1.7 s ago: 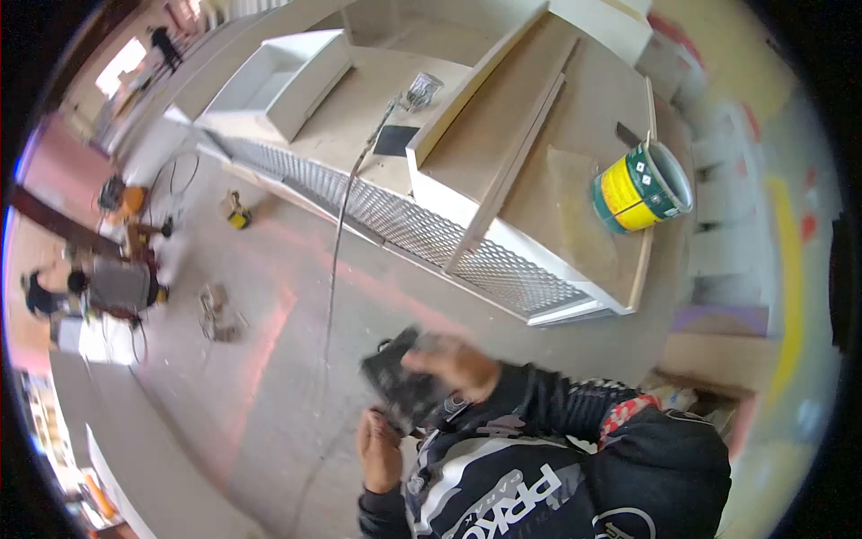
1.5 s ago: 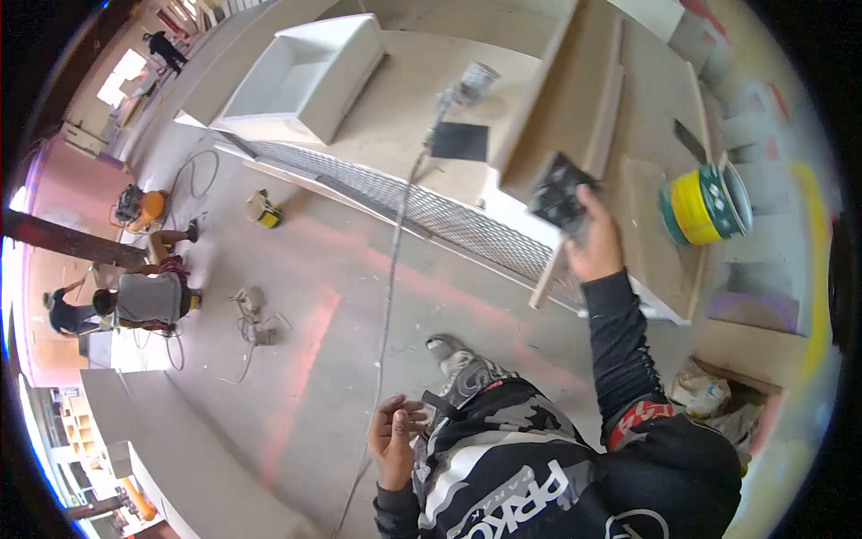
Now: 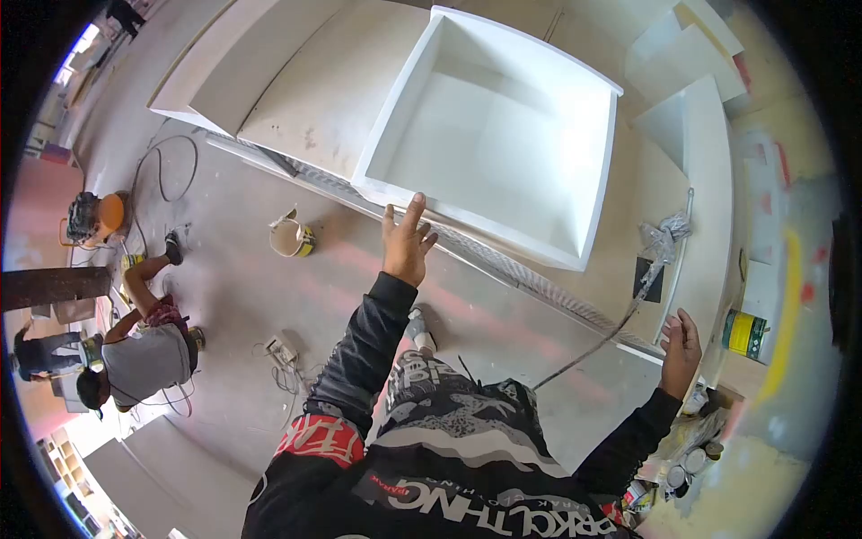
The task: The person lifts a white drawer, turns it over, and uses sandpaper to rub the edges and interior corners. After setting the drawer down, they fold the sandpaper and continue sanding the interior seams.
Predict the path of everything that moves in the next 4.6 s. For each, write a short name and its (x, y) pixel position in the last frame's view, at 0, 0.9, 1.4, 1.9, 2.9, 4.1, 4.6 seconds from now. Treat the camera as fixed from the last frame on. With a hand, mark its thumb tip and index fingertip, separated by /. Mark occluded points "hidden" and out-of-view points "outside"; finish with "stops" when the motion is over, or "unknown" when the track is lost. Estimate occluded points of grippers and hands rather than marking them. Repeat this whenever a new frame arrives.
white wooden drawer: (492, 139) (495, 132) (486, 136) (487, 144) (543, 109) (547, 119) (555, 135)
left hand: (416, 199)/(392, 211) (455, 201)/(454, 200) (455, 204)/(456, 200) (458, 208)/(455, 203) (485, 190)/(490, 189) (481, 213)/(490, 216) (535, 237)/(539, 229)
right hand: (675, 322)/(678, 312) (617, 113)/(610, 118) (589, 100)/(587, 105) (594, 111)/(593, 115) (713, 150)/(723, 144) (697, 195)/(702, 195) (647, 259)/(663, 253)

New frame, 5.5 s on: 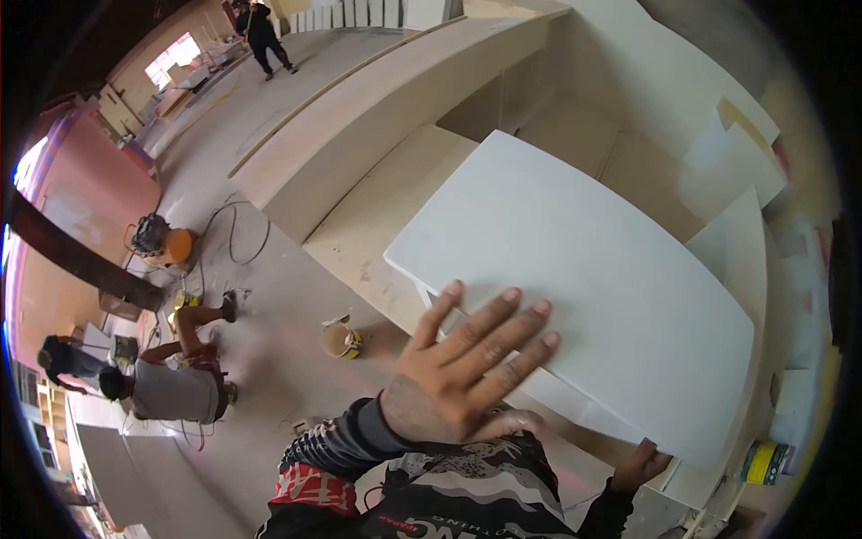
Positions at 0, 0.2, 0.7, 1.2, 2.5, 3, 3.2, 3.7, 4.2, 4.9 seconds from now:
white wooden drawer: (572, 296) (591, 299) (576, 305) stops
left hand: (548, 429)/(546, 334) (450, 346)/(432, 254) (368, 288)/(381, 231) (399, 361)/(409, 247) unknown
right hand: (653, 437)/(666, 424) (660, 434)/(676, 424) (645, 488)/(670, 490) (555, 441)/(656, 420) (397, 294)/(467, 259) (396, 298)/(456, 247) (406, 290)/(461, 245) (409, 284)/(456, 238) (406, 296)/(475, 250) (439, 324)/(497, 274)

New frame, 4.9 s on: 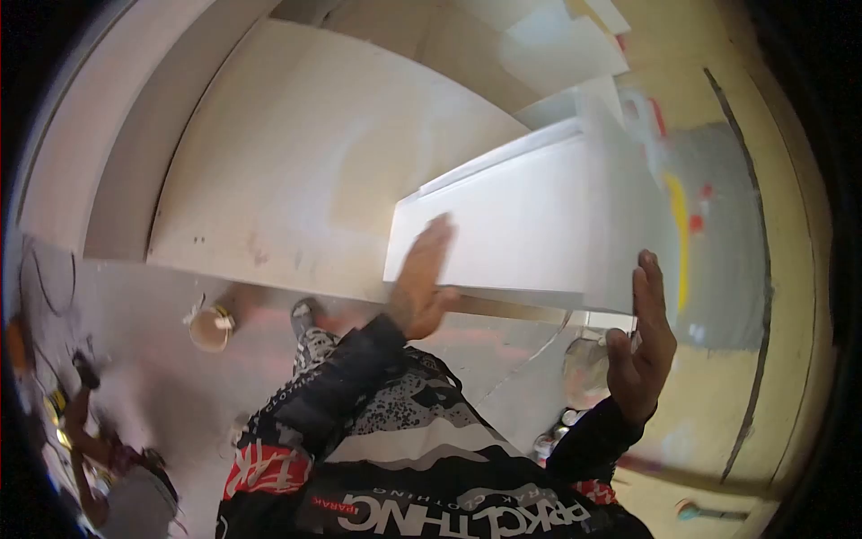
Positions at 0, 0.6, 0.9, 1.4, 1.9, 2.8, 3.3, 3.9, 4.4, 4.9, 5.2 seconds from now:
left hand: (462, 293)/(449, 229) (390, 298)/(377, 276) (442, 333)/(408, 284) (646, 321)/(638, 290) (644, 309)/(632, 284) (658, 354)/(669, 313) (657, 348)/(666, 317) (667, 340)/(665, 307) (643, 330)/(634, 291) (630, 300)/(615, 254) (655, 328)/(655, 276)
right hand: (606, 330)/(635, 269) (644, 346)/(668, 335) (576, 354)/(576, 348) (557, 335)/(555, 328) (560, 326)/(557, 320) (686, 334)/(684, 299) (685, 252)/(683, 231) (685, 233)/(664, 215) (674, 226)/(657, 210) (663, 248)/(643, 233) (649, 277)/(636, 268)

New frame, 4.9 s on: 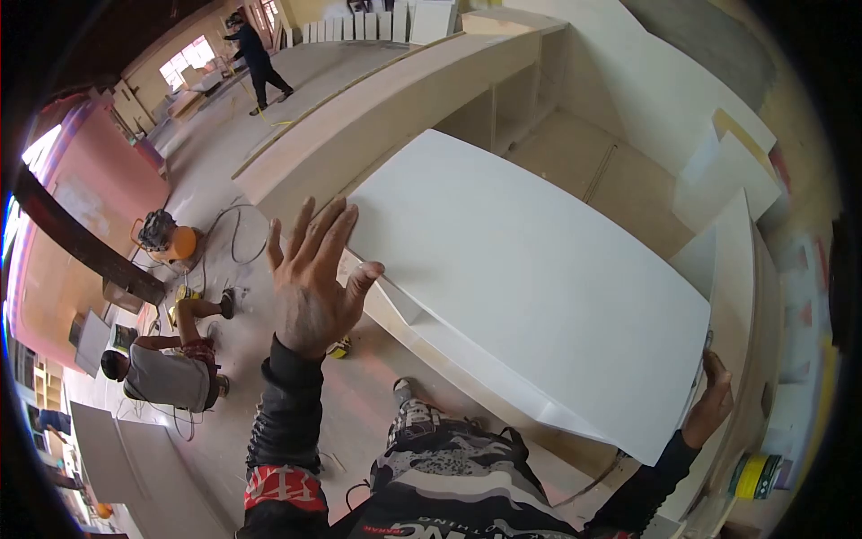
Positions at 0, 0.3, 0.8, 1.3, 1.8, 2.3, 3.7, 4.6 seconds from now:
black sandpaper sheet: (646, 440) (646, 440) (646, 440) (646, 440) (646, 440) (646, 440) (646, 440) (658, 470)
left hand: (387, 267)/(353, 208) (478, 367)/(457, 266) (538, 530)/(564, 513) (498, 506)/(526, 497) (453, 491)/(479, 480) (373, 370)/(378, 353) (423, 470)/(432, 462) (538, 499)/(544, 481)
right hand: (728, 372)/(710, 354) (702, 424)/(688, 409) (617, 448)/(620, 430) (598, 465)/(651, 431) (585, 448)/(645, 438) (514, 446)/(546, 443) (611, 501)/(618, 499) (644, 477)/(659, 476)

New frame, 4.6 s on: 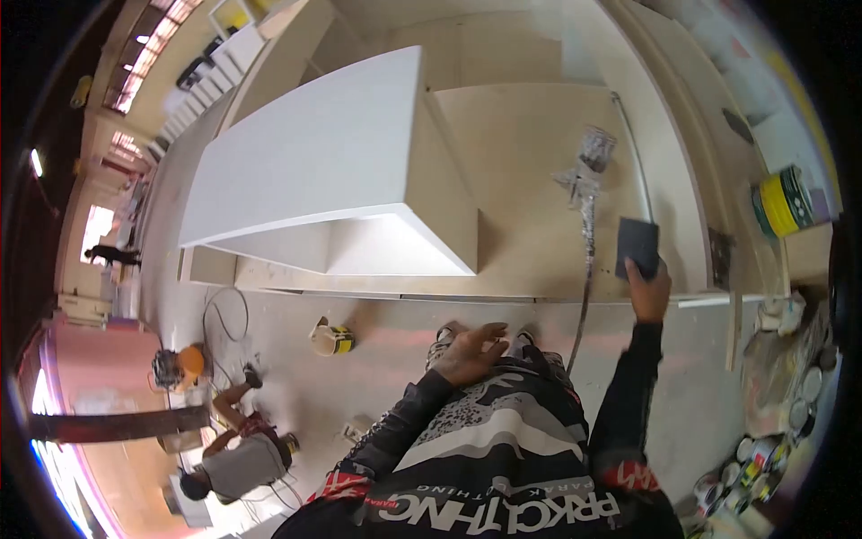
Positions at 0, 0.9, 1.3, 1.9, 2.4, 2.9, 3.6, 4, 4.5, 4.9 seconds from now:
black sandpaper sheet: (637, 248) (542, 320) (531, 319) (536, 314) (530, 325) (532, 325) (528, 316) (524, 319) (523, 323) (511, 342)
left hand: (503, 345)/(502, 325) (530, 339)/(525, 315) (508, 324)/(506, 318) (513, 318)/(512, 312) (509, 325)/(506, 319) (511, 330)/(509, 324) (506, 326)/(505, 319) (501, 323)/(499, 317) (501, 331)/(498, 321) (518, 344)/(523, 332)
right hand: (623, 263)/(648, 254) (545, 323)/(547, 287) (529, 315)/(534, 289) (538, 308)/(537, 286) (556, 290)/(551, 295) (554, 296)/(558, 298) (546, 308)/(551, 306) (533, 325)/(541, 327) (537, 335)/(543, 332) (526, 345)/(531, 342)

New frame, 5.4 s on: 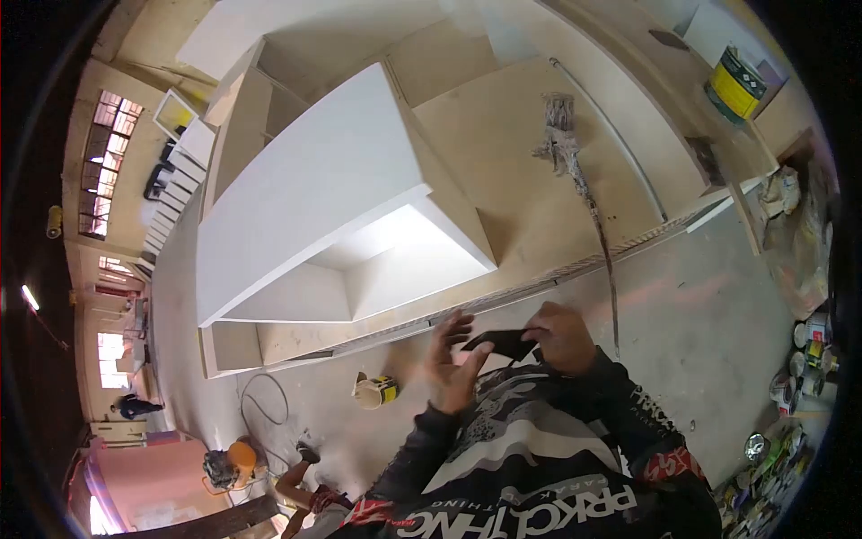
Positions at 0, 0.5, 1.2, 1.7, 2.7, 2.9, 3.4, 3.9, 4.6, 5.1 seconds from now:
black sandpaper sheet: (501, 344) (411, 424) (383, 417) (367, 370) (316, 378) (309, 379) (321, 384) (333, 385) (327, 376) (268, 336)
left hand: (490, 343)/(468, 314) (400, 418)/(396, 417) (379, 420)/(375, 417) (337, 383)/(331, 373) (152, 430)/(154, 422) (166, 447)/(168, 437) (183, 461)/(188, 449) (182, 473)/(186, 457) (181, 395)/(180, 386) (210, 327)/(207, 296)
right hand: (527, 335)/(529, 332) (426, 418)/(437, 415) (389, 420)/(391, 413) (383, 371)/(382, 352) (307, 382)/(312, 372) (307, 381)/(314, 369) (321, 386)/(331, 375) (334, 389)/(346, 380) (329, 379)/(337, 369) (268, 335)/(268, 334)

